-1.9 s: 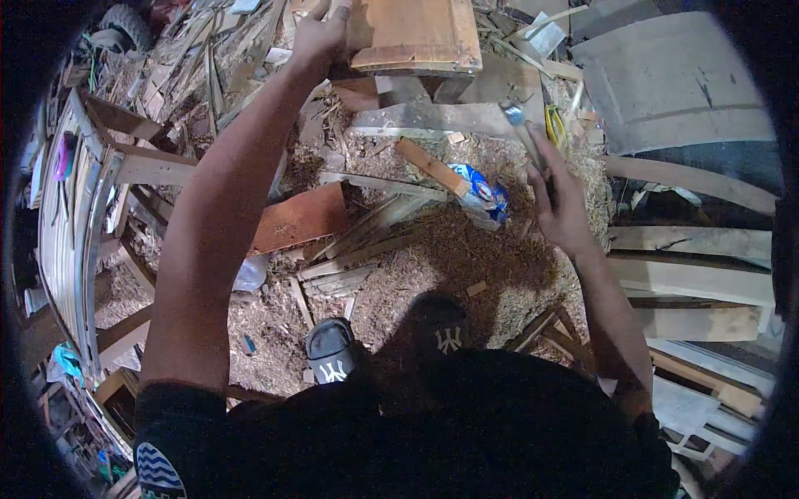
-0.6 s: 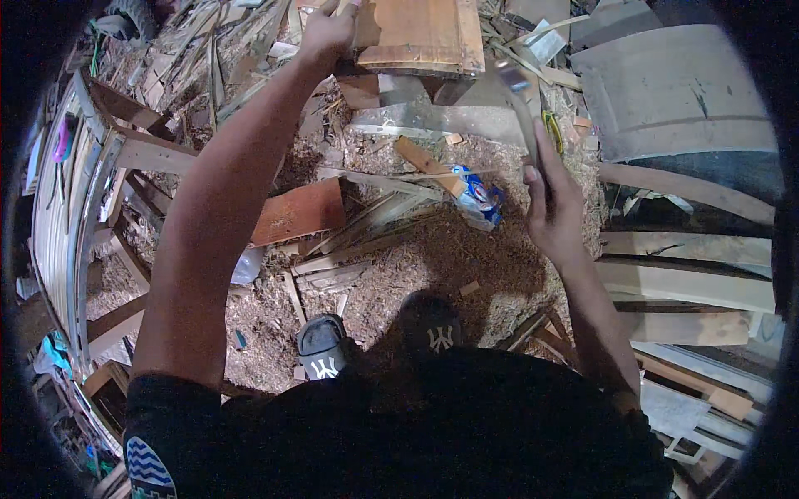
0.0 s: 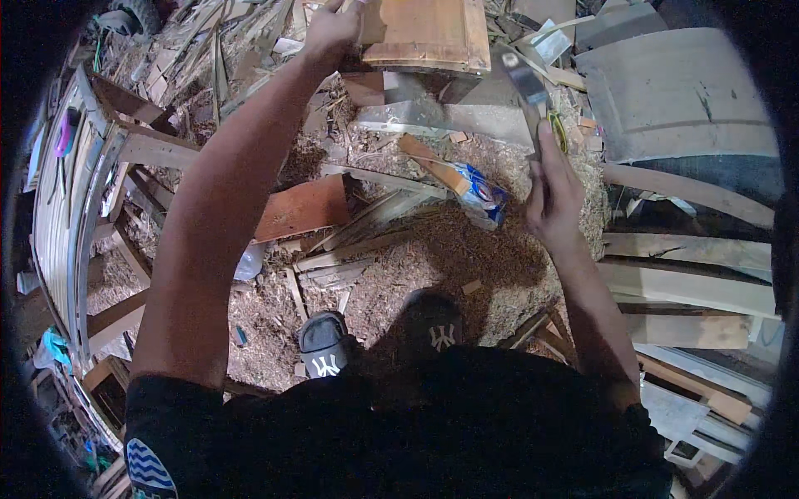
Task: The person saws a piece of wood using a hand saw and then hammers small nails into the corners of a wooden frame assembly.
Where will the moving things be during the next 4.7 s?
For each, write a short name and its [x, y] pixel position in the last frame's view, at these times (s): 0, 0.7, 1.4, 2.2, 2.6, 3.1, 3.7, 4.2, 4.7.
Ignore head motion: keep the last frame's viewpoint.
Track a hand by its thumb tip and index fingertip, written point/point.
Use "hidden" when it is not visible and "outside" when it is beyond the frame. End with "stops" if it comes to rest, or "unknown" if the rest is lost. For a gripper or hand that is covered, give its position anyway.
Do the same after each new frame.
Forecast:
hammer with wooden handle: [536, 128] [562, 131] [569, 127] [562, 132] [571, 136] [522, 122] [587, 149] [529, 131] [546, 140]
wooden frame assembly with orange panel: [421, 32] [430, 39] [427, 39] [431, 42] [427, 41] [434, 38] stops
right hand: [536, 159]/[541, 116] [551, 169]/[557, 127] [553, 168]/[569, 124] [546, 173]/[561, 131] [542, 173]/[560, 132] [540, 171]/[536, 132] [553, 170]/[561, 133] [541, 174]/[540, 124] [537, 163]/[550, 120]

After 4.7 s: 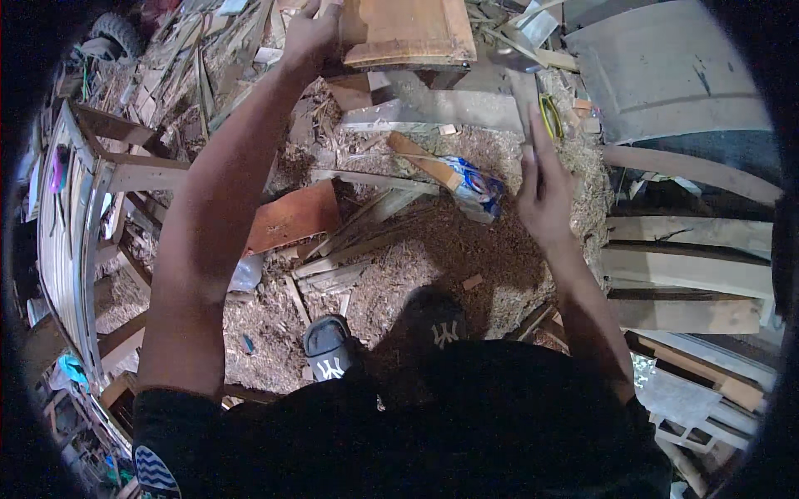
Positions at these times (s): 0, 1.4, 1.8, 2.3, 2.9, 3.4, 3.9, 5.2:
hammer with wooden handle: [528, 122] [487, 97] [469, 112] stops
wooden frame assembly with orange panel: [401, 29] [391, 12] [384, 18] [385, 18] [395, 23] [393, 19] [391, 21] [384, 19]
left hand: [336, 2]/outside outside/[337, 16] outside/[329, 21] stops
right hand: [522, 147]/[529, 100] [460, 86]/[469, 82] [435, 80]/[448, 86] [437, 86]/[452, 87] [439, 86]/[452, 86] [442, 89]/[451, 87] [442, 88]/[451, 86] [444, 82]/[450, 76]

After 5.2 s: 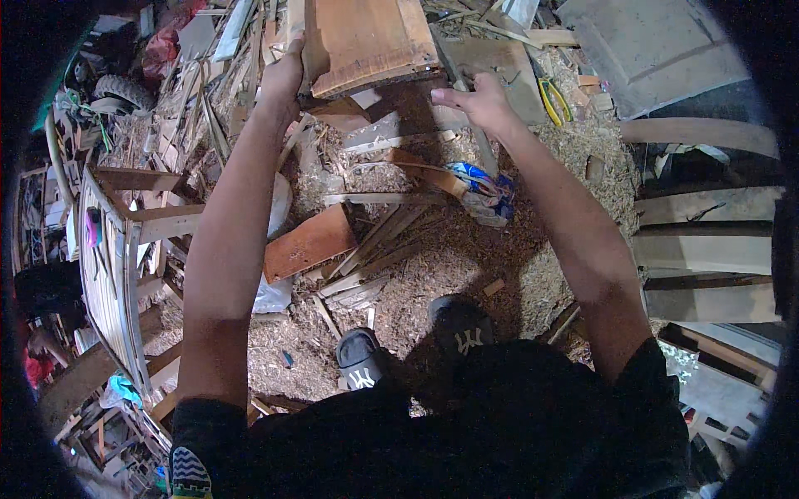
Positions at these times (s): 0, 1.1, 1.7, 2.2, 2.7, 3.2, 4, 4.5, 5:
hammer with wooden handle: [471, 112] [489, 96] [510, 49] [510, 78] [502, 97] [525, 138] hidden hidden hidden
right hand: [436, 88]/[444, 79] [511, 123]/[495, 77] [533, 104]/[513, 51] [535, 112]/[515, 64] [536, 136]/[515, 91] [534, 151]/[534, 129] [436, 87]/[445, 54] [429, 78]/[425, 71] [429, 87]/[429, 84]

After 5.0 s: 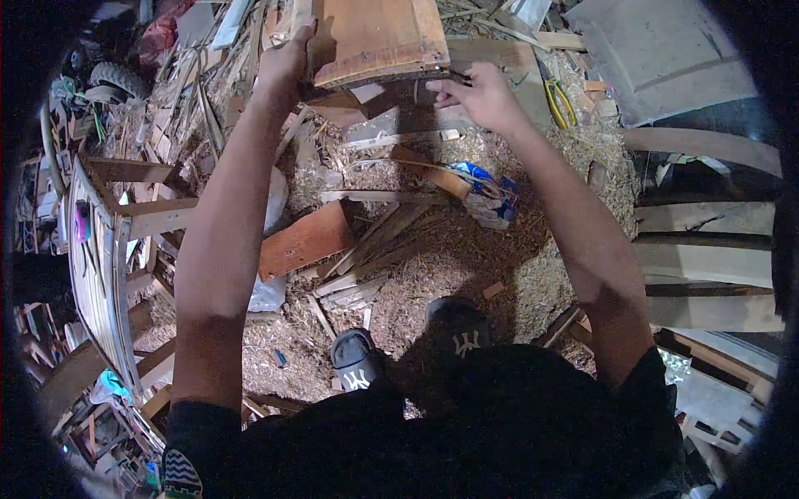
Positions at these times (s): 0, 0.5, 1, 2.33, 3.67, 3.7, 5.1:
hammer with wooden handle: hidden hidden hidden hidden [537, 171] [537, 171] [519, 95]
wooden frame assembly with orange panel: [371, 34] [379, 39] [381, 44] [380, 14] [383, 11] [382, 11] [370, 17]
left hand: [312, 23]/[313, 44] [312, 23]/[315, 38] [306, 23]/[321, 28] [361, 61]/[387, 40] [364, 87]/[410, 41] [363, 87]/[410, 41] [404, 94]/[415, 33]
right hand: [433, 84]/[433, 81] [440, 86]/[439, 88] [444, 90]/[440, 87] [428, 87]/[434, 92] [422, 95]/[433, 97] [422, 95]/[433, 98] [566, 152]/[552, 101]

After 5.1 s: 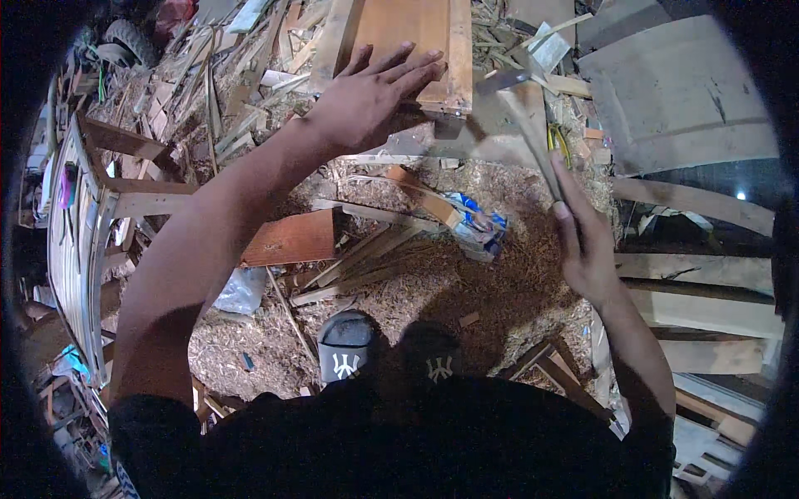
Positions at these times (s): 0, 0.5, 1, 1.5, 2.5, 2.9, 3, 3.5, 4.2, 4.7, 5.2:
hammer with wooden handle: [533, 141] [532, 141] [520, 138] [598, 102] hidden hidden hidden hidden hidden hidden hidden
left hand: [416, 117]/[439, 60] [418, 116]/[441, 62] [419, 115]/[440, 62] [412, 108]/[440, 57] [422, 113]/[441, 59] [417, 103]/[441, 51] [417, 101]/[442, 51] [429, 107]/[440, 57] stops
right hand: [564, 198]/[559, 149] [560, 204]/[547, 153] [557, 200]/[541, 143] [607, 172]/[611, 118] [462, 139]/[479, 106] [448, 112]/[465, 111] [452, 112]/[470, 108] [450, 121]/[462, 112] stops

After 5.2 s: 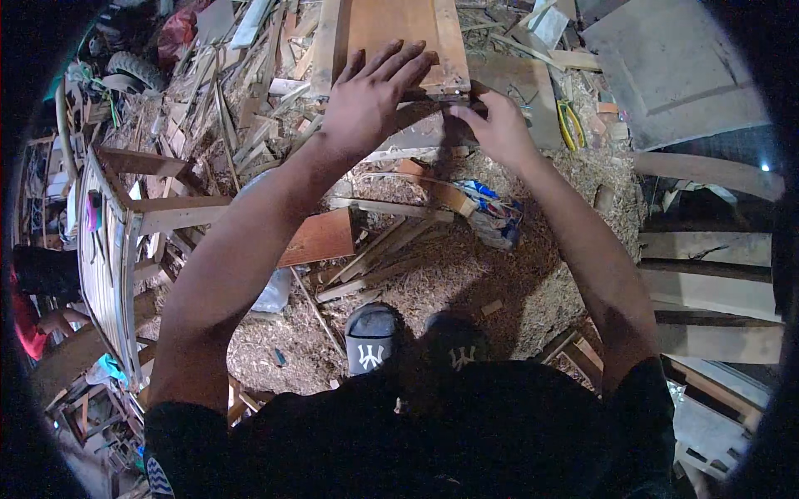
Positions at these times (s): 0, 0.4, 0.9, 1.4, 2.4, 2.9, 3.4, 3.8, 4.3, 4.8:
hammer with wooden handle: hidden [530, 163] [543, 156] [530, 155] [533, 125] [559, 138] [554, 170] [538, 198] stops
left hand: [423, 104]/[428, 50] [419, 107]/[422, 53] [426, 105]/[424, 52] [423, 103]/[424, 53] [425, 102]/[422, 52] [424, 105]/[418, 53] [409, 93]/[422, 45] [409, 94]/[427, 47] [403, 104]/[426, 51] [409, 106]/[420, 52]
right hand: [448, 105]/[464, 101] [538, 177]/[547, 164] [551, 208]/[556, 203] [560, 206]/[552, 178] [585, 201]/[564, 141] [578, 195]/[575, 156] [570, 196]/[571, 175] [453, 115]/[465, 102] [445, 103]/[457, 106] [445, 109]/[451, 109]

